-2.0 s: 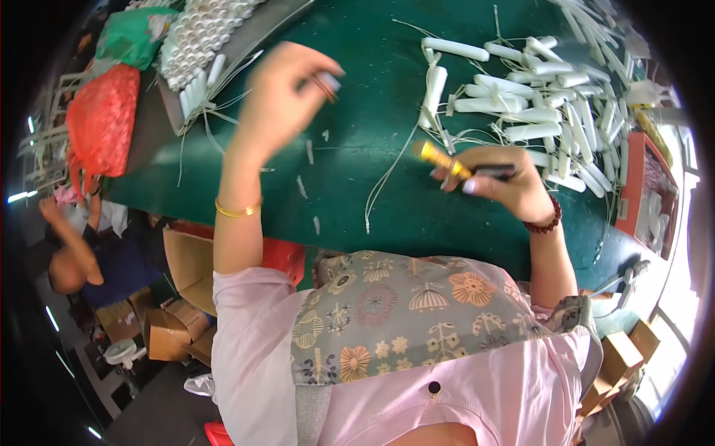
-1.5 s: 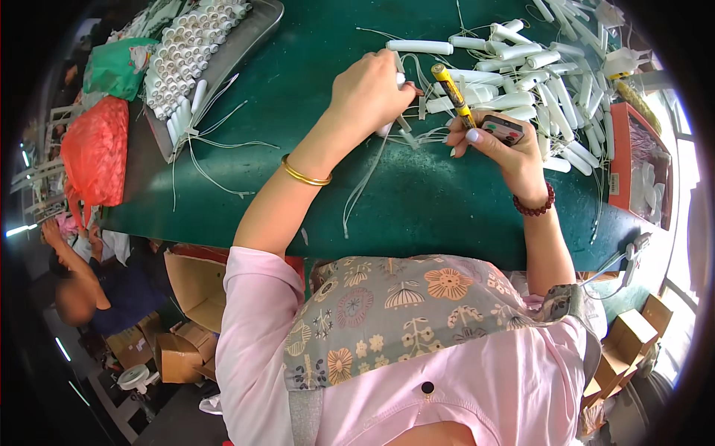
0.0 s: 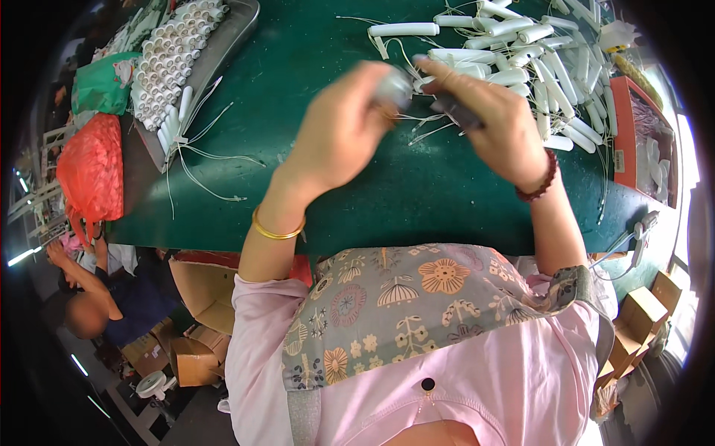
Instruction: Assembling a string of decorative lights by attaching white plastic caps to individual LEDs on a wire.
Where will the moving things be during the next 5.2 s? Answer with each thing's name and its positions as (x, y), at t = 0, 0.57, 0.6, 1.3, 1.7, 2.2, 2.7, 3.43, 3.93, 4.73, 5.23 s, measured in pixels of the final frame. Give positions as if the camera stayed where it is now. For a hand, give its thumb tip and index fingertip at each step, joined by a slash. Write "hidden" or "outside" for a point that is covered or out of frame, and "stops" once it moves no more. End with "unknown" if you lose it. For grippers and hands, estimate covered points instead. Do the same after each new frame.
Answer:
yellow battery test stick: hidden hidden hidden hidden hidden hidden hidden (352, 186) (364, 181) (355, 175) (389, 168)
small black remote control: (458, 110) (468, 100) (463, 101) (462, 95) (459, 103) (469, 92) (435, 130) (410, 180) (417, 176) (410, 172) (451, 141)
white plastic tube with LED wire: (392, 90) (336, 92) (344, 93) (256, 85) (221, 96) (361, 88) (398, 132) (309, 50) (203, 71) (181, 102) (181, 102)
white plastic tube with LED wire: (404, 29) (404, 29) (404, 29) (404, 29) (404, 29) (404, 29) (404, 29) (404, 29) (404, 29) (404, 29) (389, 27)
left hand: (398, 107)/(394, 85) (274, 37)/(322, 104) (315, 37)/(337, 110) (236, 57)/(255, 97) (194, 79)/(225, 90) (383, 99)/(363, 92) (375, 140)/(394, 119) (299, 42)/(324, 22) (205, 64)/(206, 65) (259, 41)/(257, 29) (388, 39)/(385, 25)
right hand: (460, 106)/(425, 81) (460, 102)/(445, 89) (458, 104)/(441, 89) (456, 96)/(438, 82) (443, 103)/(429, 87) (441, 102)/(422, 86) (413, 154)/(416, 120) (402, 203)/(391, 188) (408, 196)/(397, 184) (401, 187)/(392, 174) (434, 149)/(419, 132)

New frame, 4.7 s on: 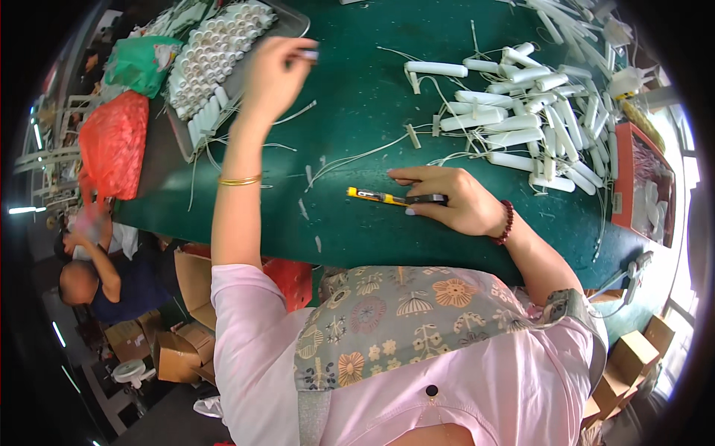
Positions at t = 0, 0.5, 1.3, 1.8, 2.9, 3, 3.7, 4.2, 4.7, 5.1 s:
yellow battery test stick: (377, 196) (409, 193) (459, 123) hidden hidden hidden (441, 132) (375, 229) (388, 214) (415, 151)
small black remote control: (427, 200) (467, 175) (470, 142) (493, 129) (479, 139) (468, 152) (497, 141) (424, 217) (433, 206) (471, 161)
white plastic tube with LED wire: (437, 69) (424, 65) (420, 123) (342, 104) (398, 138) (414, 156) (374, 116) (294, 69) (212, 83) (231, 87)
left hand: (304, 58)/(304, 46) (420, 76)/(419, 63) (432, 133)/(422, 119) (338, 63)/(338, 109) (397, 145)/(387, 133) (397, 164)/(402, 152) (364, 136)/(374, 121) (290, 60)/(307, 52) (228, 72)/(217, 80) (386, 102)/(381, 96)
right hand: (417, 213)/(410, 200) (451, 181)/(440, 165) (460, 144)/(459, 118) (498, 115)/(476, 104) (449, 160)/(447, 124) (439, 182)/(438, 134) (474, 161)/(475, 143) (412, 235)/(407, 222) (421, 223)/(417, 209) (447, 173)/(441, 157)

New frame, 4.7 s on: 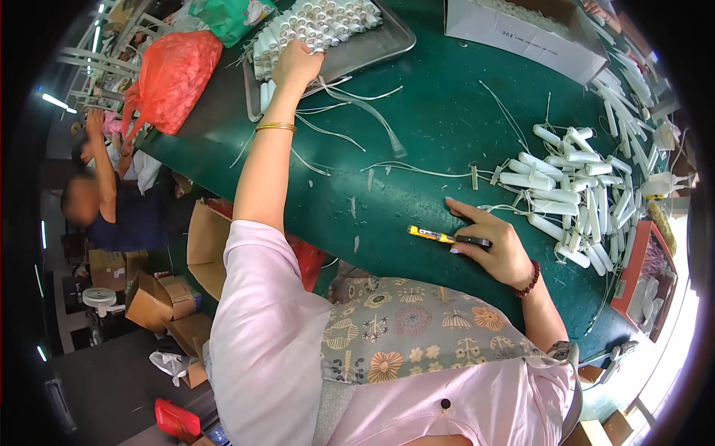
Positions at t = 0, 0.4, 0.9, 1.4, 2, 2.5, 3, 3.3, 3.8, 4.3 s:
yellow battery test stick: (432, 235) (477, 189) (560, 147) (541, 150) (565, 146) (527, 157) (521, 169) (519, 173) (526, 175) (532, 171)
small black remote control: (474, 241) (519, 214) (580, 196) (567, 196) (582, 191) (565, 195) (551, 197) stops
white plastic tube with LED wire: (304, 56) (329, 67) stops
white plastic tube with LED wire: (526, 181) (526, 181) (505, 170) (507, 149) (473, 69) (490, 149) (479, 157) (479, 160) (485, 169) (491, 173)
white plastic tube with LED wire: hidden hidden (497, 185) (499, 182) (496, 125) (492, 112) stops
left hand: (322, 52)/(308, 55) (464, 139)/(461, 131) (456, 187)/(457, 169) (504, 154)/(511, 144) (471, 78)/(475, 69) (494, 158)/(492, 157) (483, 168)/(483, 152) (477, 169)/(482, 159) (501, 195)/(490, 177) (505, 175)/(488, 181)
right hand: (458, 253)/(459, 239) (497, 217)/(496, 201) (560, 182)/(552, 174) (545, 184)/(543, 175) (560, 180)/(553, 171) (549, 185)/(553, 169) (551, 191)/(551, 171) (545, 191)/(543, 174) (542, 188)/(542, 164) (543, 188)/(558, 153)

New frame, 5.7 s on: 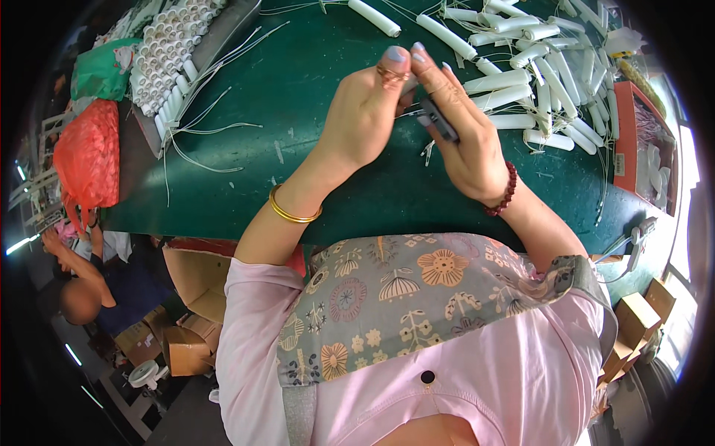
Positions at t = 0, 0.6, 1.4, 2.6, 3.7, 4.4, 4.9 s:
small black remote control: (440, 119) (510, 76) (491, 78) (471, 83) (443, 129) (451, 144) (451, 116)
white plastic tube with LED wire: hidden (333, 80) (349, 58) (352, 85) (394, 124) (393, 150) (399, 142)
left hand: (394, 51)/(401, 103) (331, 37)/(324, 92) (372, 59)/(360, 66) (348, 94)/(365, 75) (391, 136)/(400, 122) (404, 167)/(418, 153) (414, 153)/(414, 134)
right hand: (435, 118)/(419, 59) (515, 58)/(488, 39) (455, 89)/(450, 56) (436, 108)/(434, 74) (430, 143)/(432, 124) (437, 162)/(441, 143) (419, 136)/(426, 134)

